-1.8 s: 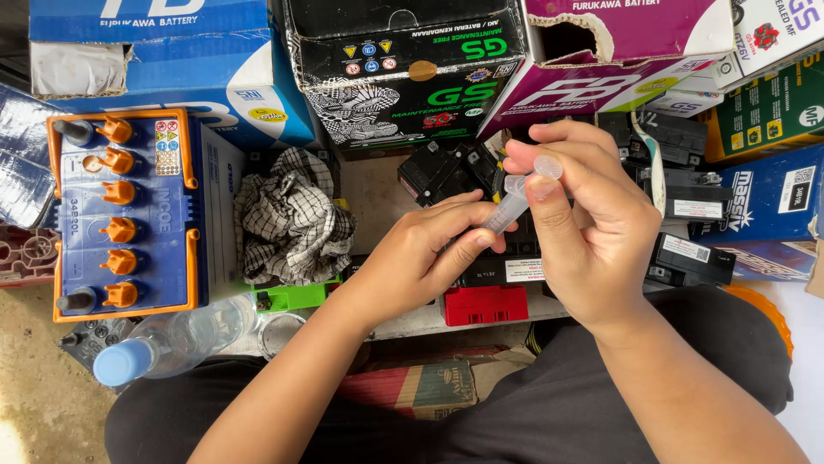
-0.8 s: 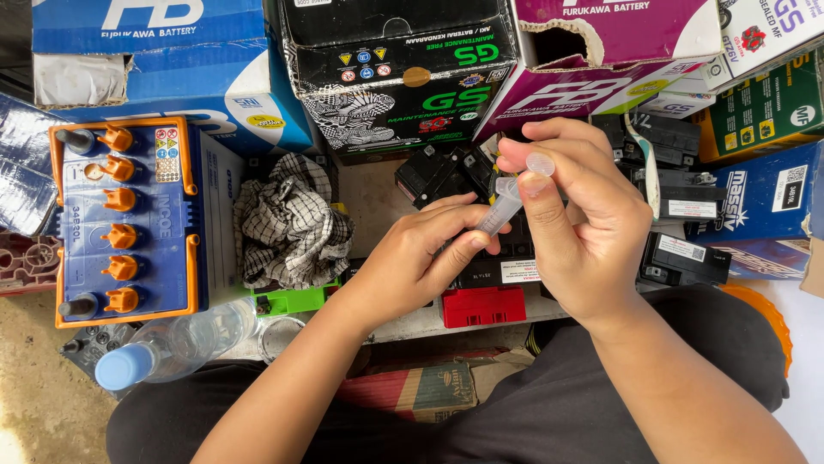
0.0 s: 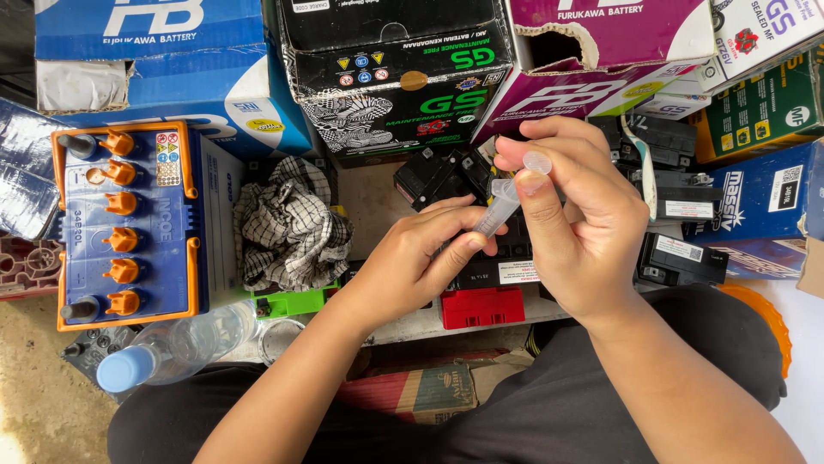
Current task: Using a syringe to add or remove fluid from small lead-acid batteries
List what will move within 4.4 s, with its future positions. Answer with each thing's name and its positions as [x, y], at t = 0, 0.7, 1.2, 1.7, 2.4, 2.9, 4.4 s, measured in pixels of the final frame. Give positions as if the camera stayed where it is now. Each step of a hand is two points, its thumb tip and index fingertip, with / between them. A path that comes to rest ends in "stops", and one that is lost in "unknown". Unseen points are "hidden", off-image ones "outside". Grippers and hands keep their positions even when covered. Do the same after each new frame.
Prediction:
right hand: [530, 167]/[503, 147] [533, 163]/[507, 142] [537, 161]/[510, 140] [537, 161]/[510, 140] [542, 157]/[510, 141] [544, 154]/[513, 137] [550, 149]/[519, 131]

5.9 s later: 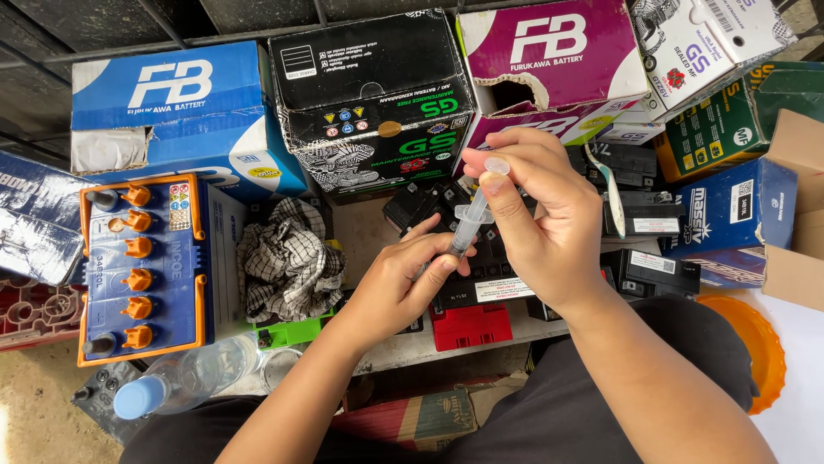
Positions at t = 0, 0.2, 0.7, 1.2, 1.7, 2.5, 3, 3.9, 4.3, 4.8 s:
right hand: [491, 172]/[466, 158] [493, 170]/[468, 160] [492, 167]/[470, 155] [495, 165]/[469, 154] [495, 163]/[471, 153] [498, 158]/[471, 147] [499, 156]/[472, 150] [502, 151]/[473, 148] stops

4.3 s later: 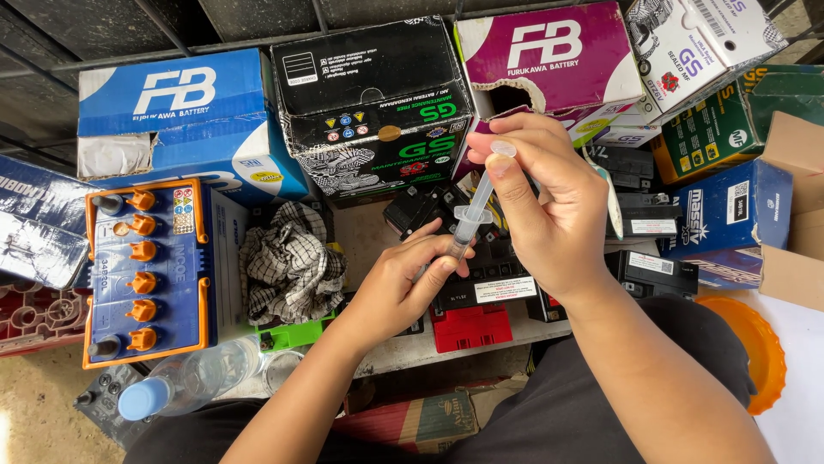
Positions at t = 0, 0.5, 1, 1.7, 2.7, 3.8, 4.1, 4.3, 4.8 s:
left hand: [453, 262]/[464, 274] [453, 263]/[464, 273] [454, 263]/[465, 271] [453, 262]/[466, 266] [454, 263]/[470, 258] [454, 263]/[469, 260] [455, 264]/[469, 260] [454, 262]/[464, 271] [455, 263]/[464, 272]
right hand: [498, 152]/[472, 146] [500, 149]/[473, 151] [502, 149]/[475, 150] [503, 146]/[476, 136] [508, 142]/[479, 132] [511, 136]/[482, 126] stops

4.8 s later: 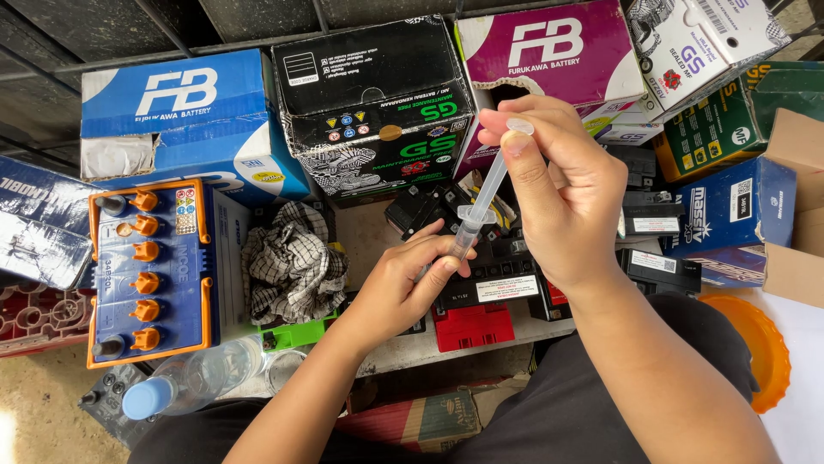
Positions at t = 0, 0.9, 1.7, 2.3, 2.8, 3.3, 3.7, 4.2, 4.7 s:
clear plastic syringe with needle: [475, 215] [477, 216] [476, 216] [482, 218] [484, 220] [623, 178] [677, 294] [724, 414] outside
left hand: [456, 263]/[465, 272] [455, 263]/[465, 272] [454, 263]/[465, 270] [457, 266]/[467, 266] [457, 269]/[470, 249] [437, 298]/[431, 262] [560, 324]/[565, 277] [744, 369]/[758, 367] outside
right hand: [513, 131]/[485, 126] [517, 131]/[490, 122] [520, 132]/[492, 125] [508, 195]/[489, 145] [481, 236]/[468, 191] [613, 191]/[623, 159] [669, 307]/[693, 286] outside/[736, 433] outside

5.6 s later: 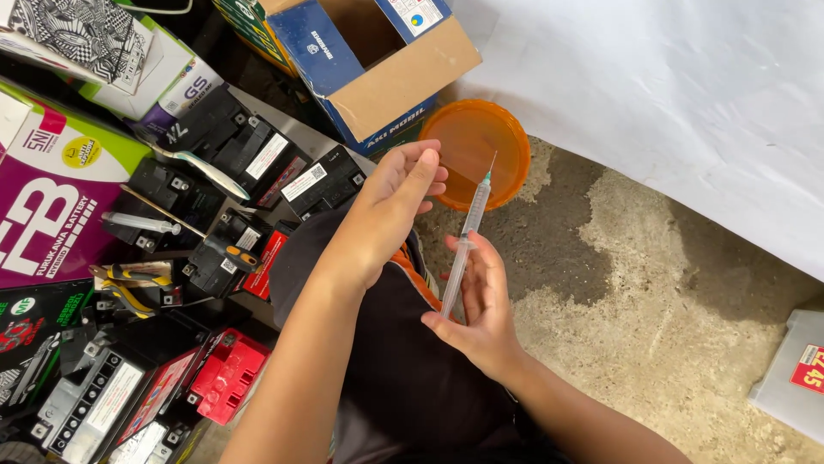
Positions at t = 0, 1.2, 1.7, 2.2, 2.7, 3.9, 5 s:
clear plastic syringe with needle: [466, 237] [458, 232] [455, 229] [453, 227] [454, 222] stops
left hand: [430, 156]/[442, 147] [451, 173]/[452, 157] stops
right hand: [427, 316]/[472, 237] [417, 289]/[457, 223] [417, 281]/[454, 217] [416, 278]/[451, 216] [419, 263]/[452, 210] [419, 257]/[447, 207] [423, 245]/[447, 210]

